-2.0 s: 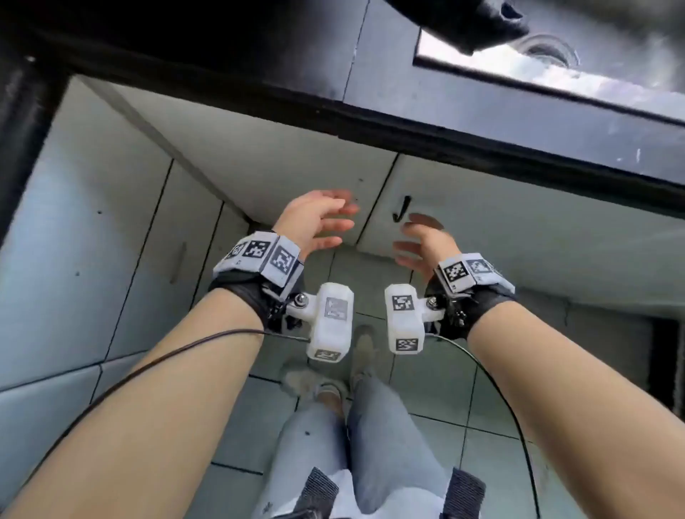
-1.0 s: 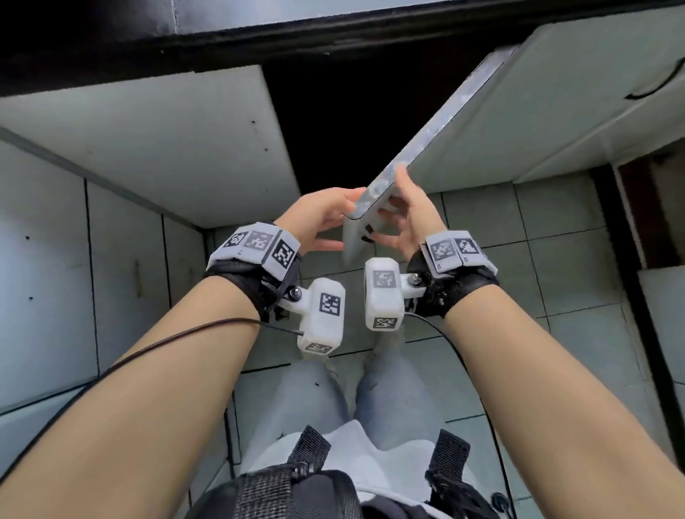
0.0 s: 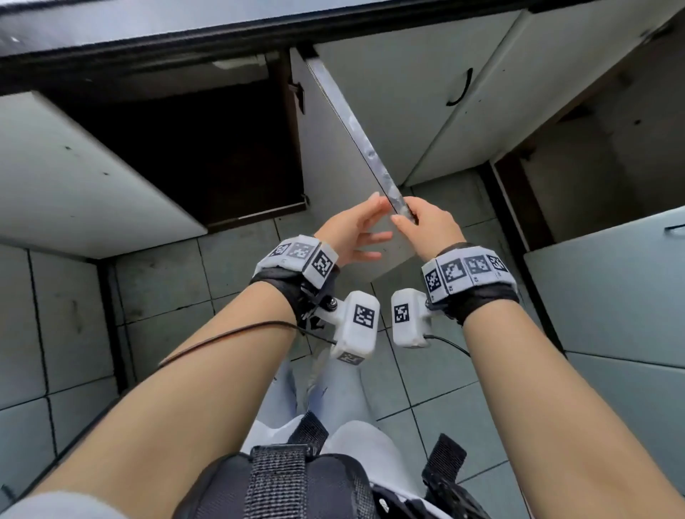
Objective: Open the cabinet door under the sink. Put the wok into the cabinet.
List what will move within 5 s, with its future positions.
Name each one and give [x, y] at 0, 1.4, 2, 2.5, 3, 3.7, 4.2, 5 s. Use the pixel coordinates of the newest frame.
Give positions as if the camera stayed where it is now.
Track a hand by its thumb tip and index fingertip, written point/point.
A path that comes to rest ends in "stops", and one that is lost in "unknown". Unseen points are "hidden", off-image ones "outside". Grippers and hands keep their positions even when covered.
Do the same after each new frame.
black wok: hidden outside outside [165, 234] [209, 170] [193, 168] [189, 160] [132, 139]
left hand: [383, 192]/[393, 198] outside [122, 207]/[141, 210] [252, 235]/[259, 237] [258, 202]/[263, 206] [248, 190]/[251, 189] [228, 176]/[229, 171] [154, 195]/[157, 190]
right hand: [394, 220]/[392, 209] outside [170, 244]/[162, 232] [255, 262]/[267, 264] [250, 218]/[257, 224] [245, 198]/[250, 192] [262, 163]/[262, 149] [198, 196]/[195, 198]

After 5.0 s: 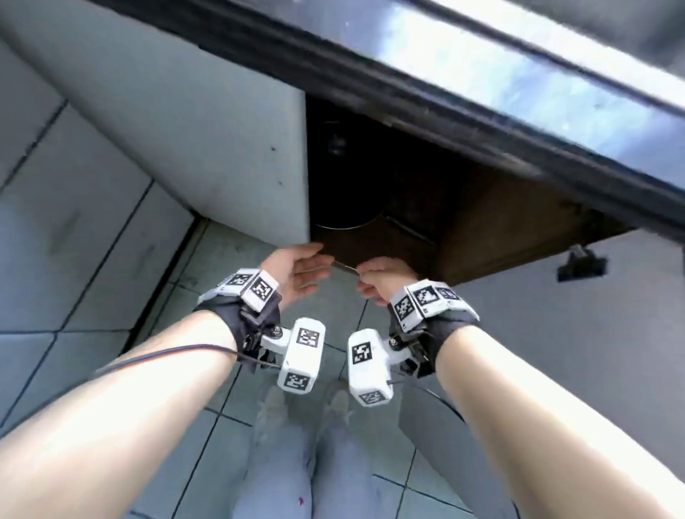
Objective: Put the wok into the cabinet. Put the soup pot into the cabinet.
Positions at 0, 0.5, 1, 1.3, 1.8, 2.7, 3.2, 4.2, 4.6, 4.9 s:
stainless steel soup pot: hidden outside outside outside outside [256, 331] [395, 277] [381, 175] [353, 187] [353, 183]
left hand: [315, 247]/[323, 245] outside outside outside outside [111, 392]/[118, 370] [328, 304]/[329, 303] [365, 206]/[358, 199] [354, 202]/[351, 207] unknown
right hand: [359, 277]/[350, 270] outside outside outside outside [368, 338]/[365, 360] [427, 298]/[432, 310] [398, 204]/[398, 201] [404, 235]/[415, 221] [405, 238]/[412, 225]

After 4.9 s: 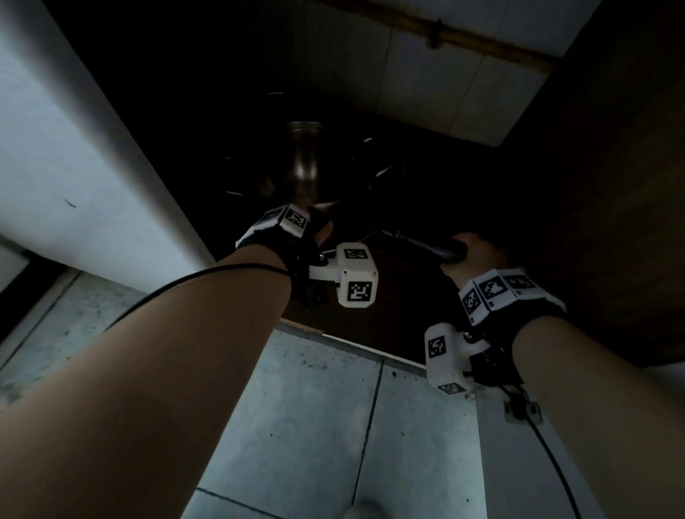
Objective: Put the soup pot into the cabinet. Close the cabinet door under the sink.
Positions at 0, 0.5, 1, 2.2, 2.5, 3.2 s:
white cabinet door with black handle: [524, 471] [524, 471] [524, 471] [524, 471] [524, 471] [682, 427]
black wok: [316, 198] [328, 199] [336, 207] [315, 167] stops
right hand: [441, 266]/[447, 241] [460, 250]/[473, 224] [479, 246]/[487, 216] unknown

